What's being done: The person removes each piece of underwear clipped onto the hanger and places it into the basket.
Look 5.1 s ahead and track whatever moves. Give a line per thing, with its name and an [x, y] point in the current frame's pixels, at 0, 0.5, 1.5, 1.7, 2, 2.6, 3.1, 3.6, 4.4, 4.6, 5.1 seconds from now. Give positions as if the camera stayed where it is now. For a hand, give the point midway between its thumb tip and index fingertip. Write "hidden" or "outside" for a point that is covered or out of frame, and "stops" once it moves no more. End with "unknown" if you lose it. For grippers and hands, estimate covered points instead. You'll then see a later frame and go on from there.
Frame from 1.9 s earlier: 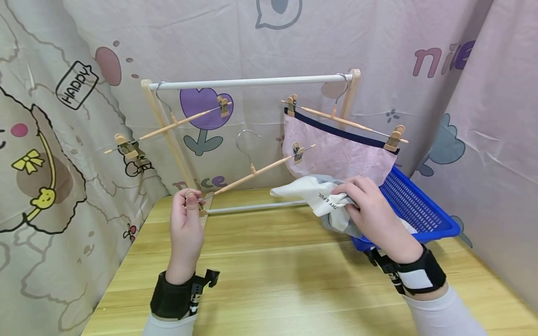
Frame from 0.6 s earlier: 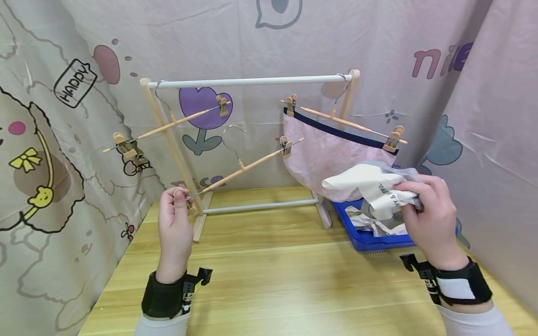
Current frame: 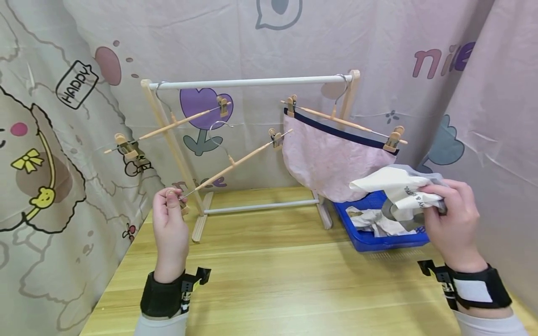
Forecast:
white and grey underwear: [401, 189] [408, 194] [404, 201] [402, 203] [396, 206] [386, 211] [380, 213] [378, 215] [387, 220] stops
wooden clip hanger: [234, 165] [228, 163] [227, 163] [227, 162] [227, 160] [229, 158] [232, 160] [232, 162] [236, 160] [236, 158] [234, 153]
right hand: [440, 188] [445, 194] [438, 198] [433, 200] [425, 203] [405, 209] [396, 211] [391, 211] [390, 208] stops

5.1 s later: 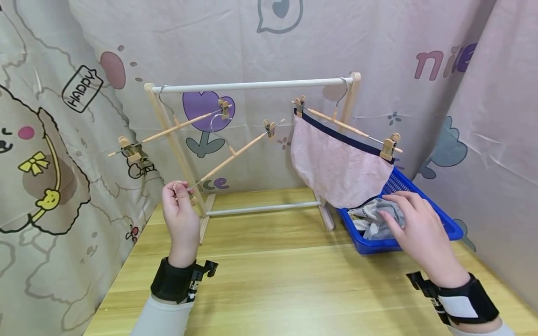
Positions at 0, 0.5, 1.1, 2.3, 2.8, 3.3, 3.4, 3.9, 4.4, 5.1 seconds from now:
wooden clip hanger: [235, 155] [235, 152] [231, 143] [221, 124] [216, 121] [215, 122] [217, 122] [218, 127] [220, 127] [226, 128]
left hand: [181, 185] [181, 181] [179, 171] [174, 140] [170, 134] [171, 132] [173, 133] [176, 139] [176, 140] [179, 133]
right hand: [390, 209] [379, 215] [362, 216] [325, 214] [311, 219] [306, 221] [305, 222] [302, 226] stops

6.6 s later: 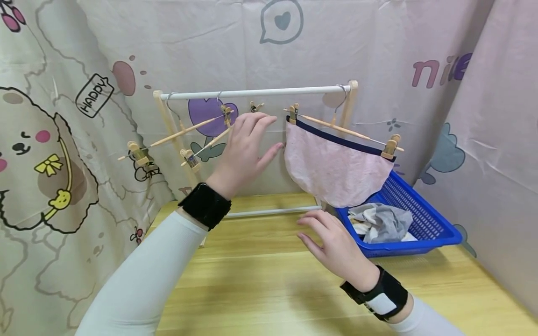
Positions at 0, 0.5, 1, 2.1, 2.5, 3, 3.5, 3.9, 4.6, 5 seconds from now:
wooden clip hanger: [333, 126] [333, 126] [333, 126] [333, 126] [333, 126] [332, 126] [327, 124] [324, 125] stops
pink underwear with navy trim: [336, 166] [336, 166] [336, 166] [336, 166] [336, 166] [349, 177] [324, 144] [322, 141] [326, 129] [331, 180]
left hand: [281, 130] [304, 130] [332, 140] [370, 148] [374, 149] [375, 154] [370, 154] [364, 154] [345, 151] [329, 151]
right hand: [301, 232] [298, 234] [293, 240] [292, 247] [292, 246] [292, 247] [292, 249] [292, 250] stops

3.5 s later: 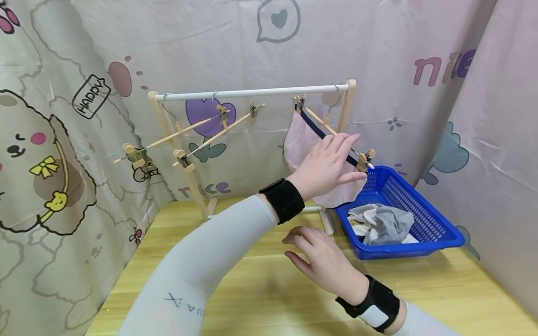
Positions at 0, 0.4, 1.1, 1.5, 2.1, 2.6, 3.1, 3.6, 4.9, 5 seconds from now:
wooden clip hanger: [324, 124] [321, 125] [316, 125] [318, 127] [316, 127] [313, 127] [305, 118] [299, 117] [289, 149] [288, 153]
pink underwear with navy trim: [309, 149] [305, 147] [310, 134] [316, 186] [314, 159] [311, 163] [300, 159] [296, 158] [285, 183] [285, 187]
left hand: [369, 155] [362, 155] [342, 152] [325, 152] [311, 155] [303, 153] [294, 150] [285, 156] [273, 192] [272, 195]

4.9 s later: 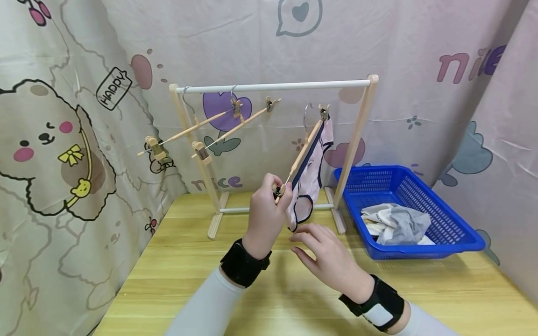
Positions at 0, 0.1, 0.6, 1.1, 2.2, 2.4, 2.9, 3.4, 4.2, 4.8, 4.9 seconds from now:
wooden clip hanger: [307, 145] [306, 148] [299, 160] [295, 165] [304, 169] [307, 170] [313, 180] [315, 185] [308, 189] [303, 191] [302, 192]
pink underwear with navy trim: [308, 177] [308, 181] [299, 190] [296, 195] [301, 202] [303, 206] [308, 213] [310, 220] [307, 228] [301, 230] [300, 231]
left hand: [289, 188] [288, 190] [281, 202] [276, 203] [269, 203] [270, 204] [268, 205] [265, 204] [252, 195] [247, 195] [246, 195]
right hand: [295, 248] [296, 247] [300, 242] [319, 213] [347, 150] [349, 148] [351, 156] [360, 170] [362, 177] [357, 182] [357, 184]

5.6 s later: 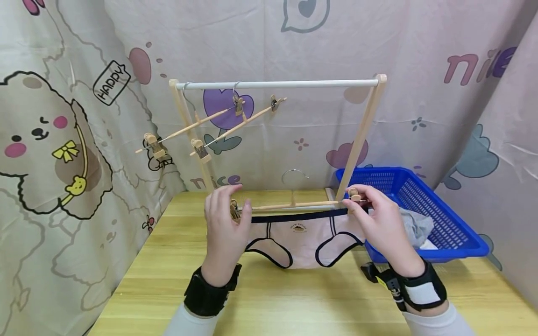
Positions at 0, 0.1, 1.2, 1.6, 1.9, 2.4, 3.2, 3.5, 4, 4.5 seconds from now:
wooden clip hanger: [293, 205] [292, 206] [276, 224] [275, 225] [274, 225] [273, 225] [274, 225] [274, 225] [274, 226] [280, 231]
pink underwear with navy trim: [302, 239] [302, 240] [303, 255] [302, 256] [301, 255] [300, 254] [293, 269] stops
left hand: [248, 195] [254, 198] [287, 226] [287, 228] [287, 228] [285, 227] [286, 227] [286, 228] [286, 228] [290, 233]
right hand: [352, 198] [351, 199] [331, 213] [330, 213] [332, 211] [332, 213] [333, 216] [333, 215] [331, 209] [303, 240]

